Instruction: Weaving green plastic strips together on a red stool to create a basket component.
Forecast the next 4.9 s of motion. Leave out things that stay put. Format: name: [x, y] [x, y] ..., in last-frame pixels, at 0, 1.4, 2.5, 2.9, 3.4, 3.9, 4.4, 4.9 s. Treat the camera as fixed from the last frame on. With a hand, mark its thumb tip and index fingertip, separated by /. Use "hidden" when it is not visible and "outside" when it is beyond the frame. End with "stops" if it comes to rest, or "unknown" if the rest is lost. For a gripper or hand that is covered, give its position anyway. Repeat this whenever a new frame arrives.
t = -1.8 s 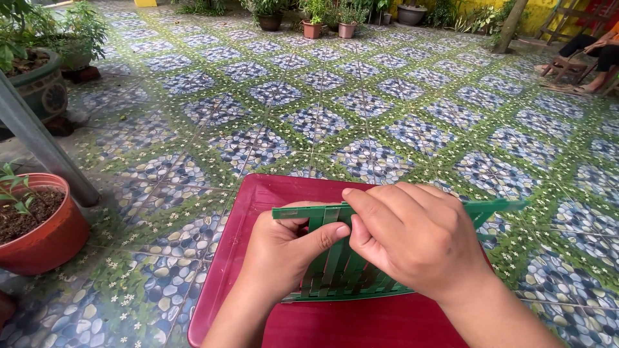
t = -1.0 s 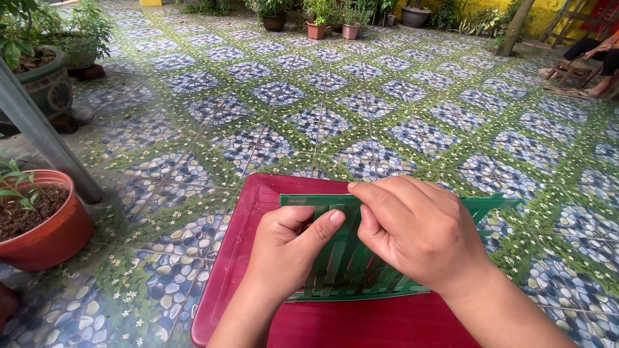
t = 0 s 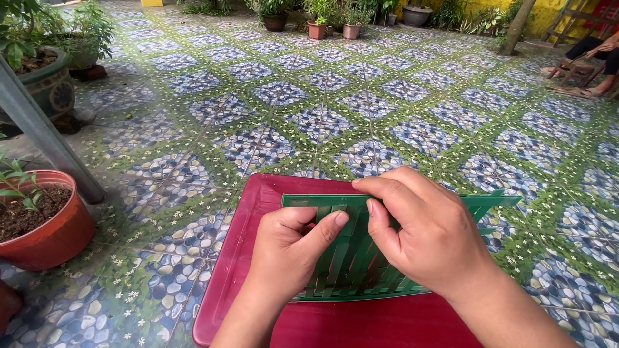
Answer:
woven green plastic strip panel: [368, 249] [364, 252] [377, 249] [385, 251] [386, 250] [385, 253] [380, 251] [377, 253]
left hand: [344, 216]/[302, 247] [345, 217]/[336, 238] [320, 211]/[317, 200] [295, 200]/[297, 206] [300, 207]/[301, 215] [300, 210]/[300, 210] [310, 221]/[312, 216] [299, 235]/[302, 232]
right hand: [372, 199]/[359, 185] [366, 209]/[346, 191] [440, 210]/[439, 178] [523, 221]/[513, 201] [496, 239]/[487, 233] [495, 241]/[488, 232] [486, 250]/[476, 239] [472, 257]/[465, 250]

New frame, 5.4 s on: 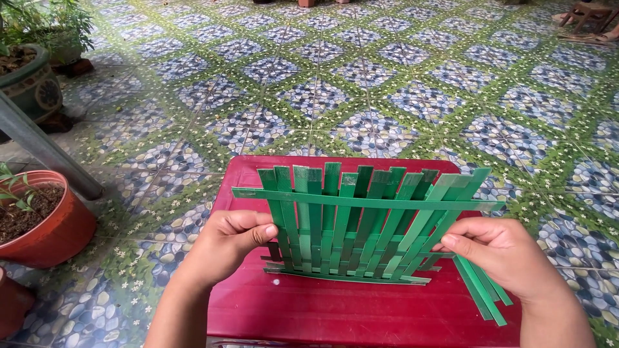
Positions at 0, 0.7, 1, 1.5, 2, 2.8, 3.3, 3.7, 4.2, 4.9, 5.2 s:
woven green plastic strip panel: [355, 230] [355, 233] [356, 234] [356, 235] [351, 236] [349, 235] [372, 226] [337, 203] [331, 213] [352, 206] [352, 201]
left hand: [276, 229]/[280, 240] [256, 195]/[257, 185] [257, 190]/[253, 172] [250, 188]/[247, 171] [237, 186]/[236, 179] [231, 181]/[227, 151] [201, 190]/[216, 184] [261, 228]/[272, 216] [262, 213]/[274, 203] [273, 212]/[292, 201] [275, 212]/[291, 201]
right hand: [445, 240]/[437, 247] [479, 217]/[475, 201] [490, 208]/[493, 189] [495, 208]/[498, 189] [485, 211]/[485, 191] [432, 228]/[438, 236] [439, 211]/[450, 227] [414, 214]/[426, 216] [396, 225]/[403, 234] [381, 245]/[406, 258] [380, 248]/[412, 274]

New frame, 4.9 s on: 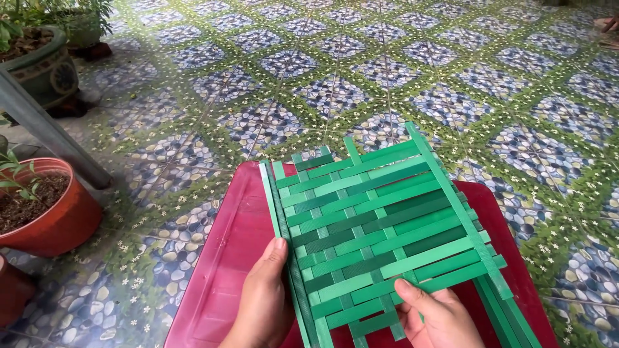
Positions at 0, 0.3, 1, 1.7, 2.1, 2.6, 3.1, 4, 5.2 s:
woven green plastic strip panel: [372, 237] [373, 231] [375, 230] [375, 237] [369, 235] [348, 219] [352, 222] [354, 222] [347, 217]
single green plastic strip: hidden hidden hidden hidden hidden hidden hidden [531, 253] [422, 265]
left hand: [282, 241]/[304, 226] [285, 241]/[304, 226] [286, 241]/[306, 225] [281, 240]/[300, 228] [277, 238]/[297, 230] [258, 236]/[274, 224] [259, 236]/[278, 226] [259, 234]/[278, 225] [256, 234]/[272, 219]
right hand: [402, 282]/[431, 301] [400, 284]/[437, 321] [401, 285]/[437, 320] [403, 281]/[412, 309] [397, 284]/[414, 313] [427, 310]/[401, 294] [484, 313]/[500, 297] [535, 277]/[528, 261] [439, 293]/[419, 292]

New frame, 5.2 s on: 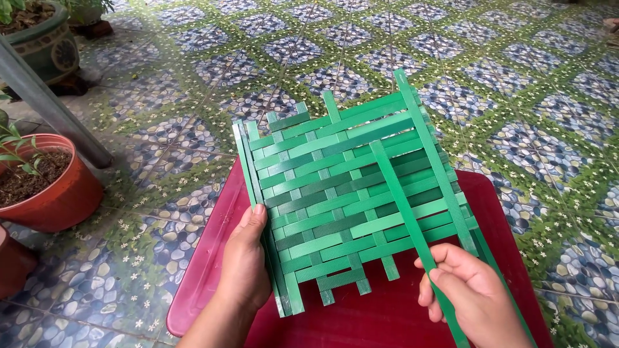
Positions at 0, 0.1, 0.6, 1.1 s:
woven green plastic strip panel: [349, 195] [348, 195] [318, 177] [313, 174]
single green plastic strip: [419, 244] [422, 246] [433, 248] [443, 256]
left hand: [260, 207]/[275, 195] [258, 207]/[272, 195] [233, 198]/[246, 186] [228, 197]/[240, 183]
right hand: [433, 270]/[414, 269] [437, 272]/[418, 274] [445, 268]/[440, 286] [455, 272]/[456, 291]

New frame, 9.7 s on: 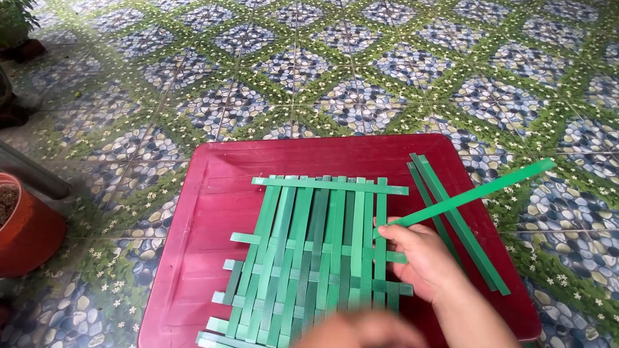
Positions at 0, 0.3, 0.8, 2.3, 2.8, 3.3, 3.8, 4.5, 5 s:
woven green plastic strip panel: [314, 263] [301, 256] [303, 262] [308, 263] [309, 262] [304, 264] stops
single green plastic strip: [464, 198] [451, 209] [455, 214] [473, 231] [481, 223] [460, 215] [476, 216] [483, 220] [489, 220]
left hand: [388, 321]/[399, 302] [346, 276]/[349, 238] [346, 271]/[349, 235] [348, 271]/[352, 234] [350, 276]/[355, 237] [351, 266]/[352, 230] stops
right hand: [380, 230]/[382, 225] [369, 232]/[369, 226] [371, 233]/[376, 226] [383, 218]/[373, 207] [386, 215]/[375, 206] [383, 214]/[368, 207] [384, 213]/[375, 204] [386, 210]/[373, 204] [380, 210]/[368, 207]

